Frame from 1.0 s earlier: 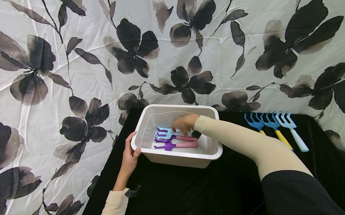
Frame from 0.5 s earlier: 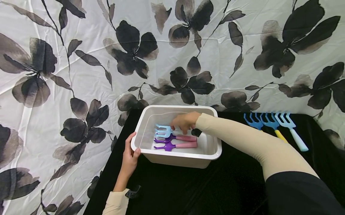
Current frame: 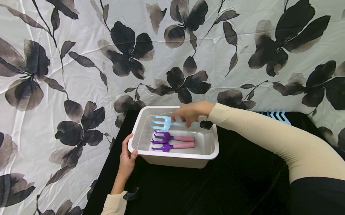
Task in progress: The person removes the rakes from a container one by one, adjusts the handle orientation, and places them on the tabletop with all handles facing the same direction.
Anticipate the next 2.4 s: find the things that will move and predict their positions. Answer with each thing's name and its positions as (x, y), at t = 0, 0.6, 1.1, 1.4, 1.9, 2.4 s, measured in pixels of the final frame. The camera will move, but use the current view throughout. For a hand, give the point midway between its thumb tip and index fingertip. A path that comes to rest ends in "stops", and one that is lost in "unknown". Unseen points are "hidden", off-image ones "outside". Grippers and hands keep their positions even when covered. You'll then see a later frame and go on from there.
light blue toy rake: (176, 124) (187, 111) (202, 102) (214, 98) (224, 97) (230, 98)
right hand: (184, 125) (197, 113) (212, 105) (223, 101) (233, 101) (238, 103)

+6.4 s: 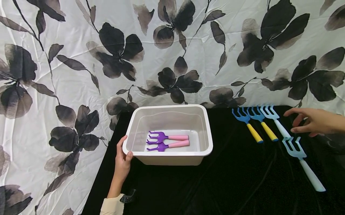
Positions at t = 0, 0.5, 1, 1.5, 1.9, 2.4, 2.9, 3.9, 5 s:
right hand: (294, 123) (274, 105) (250, 97) (226, 94) (203, 99) (181, 116) (172, 129) (177, 137) (178, 135)

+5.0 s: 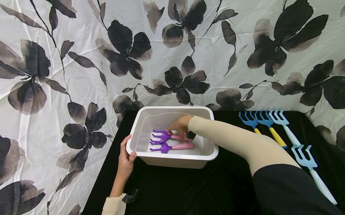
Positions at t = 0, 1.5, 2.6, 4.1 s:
purple rake with pink handle: (172, 137) (183, 123) (240, 112) (297, 154)
right hand: (182, 136) (193, 126) (247, 117) (304, 160)

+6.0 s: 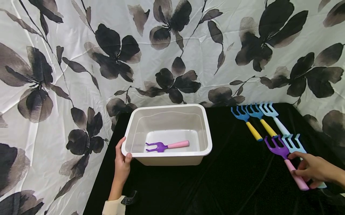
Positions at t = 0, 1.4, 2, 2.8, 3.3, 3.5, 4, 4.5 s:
purple rake with pink handle: (287, 162) (281, 166) stops
right hand: (294, 164) (233, 108) (190, 116) (175, 135) (175, 144) (178, 145) (178, 148) (176, 146)

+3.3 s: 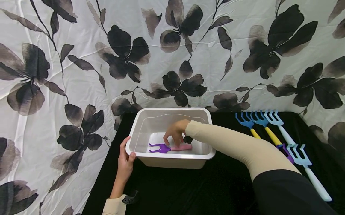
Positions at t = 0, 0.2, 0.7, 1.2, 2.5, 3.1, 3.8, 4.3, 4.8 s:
purple rake with pink handle: (170, 149) (170, 149) (169, 150) (168, 149) (181, 119) (220, 119) (257, 144) hidden hidden
right hand: (178, 146) (180, 148) (180, 151) (178, 149) (191, 123) (228, 125) (266, 149) unknown

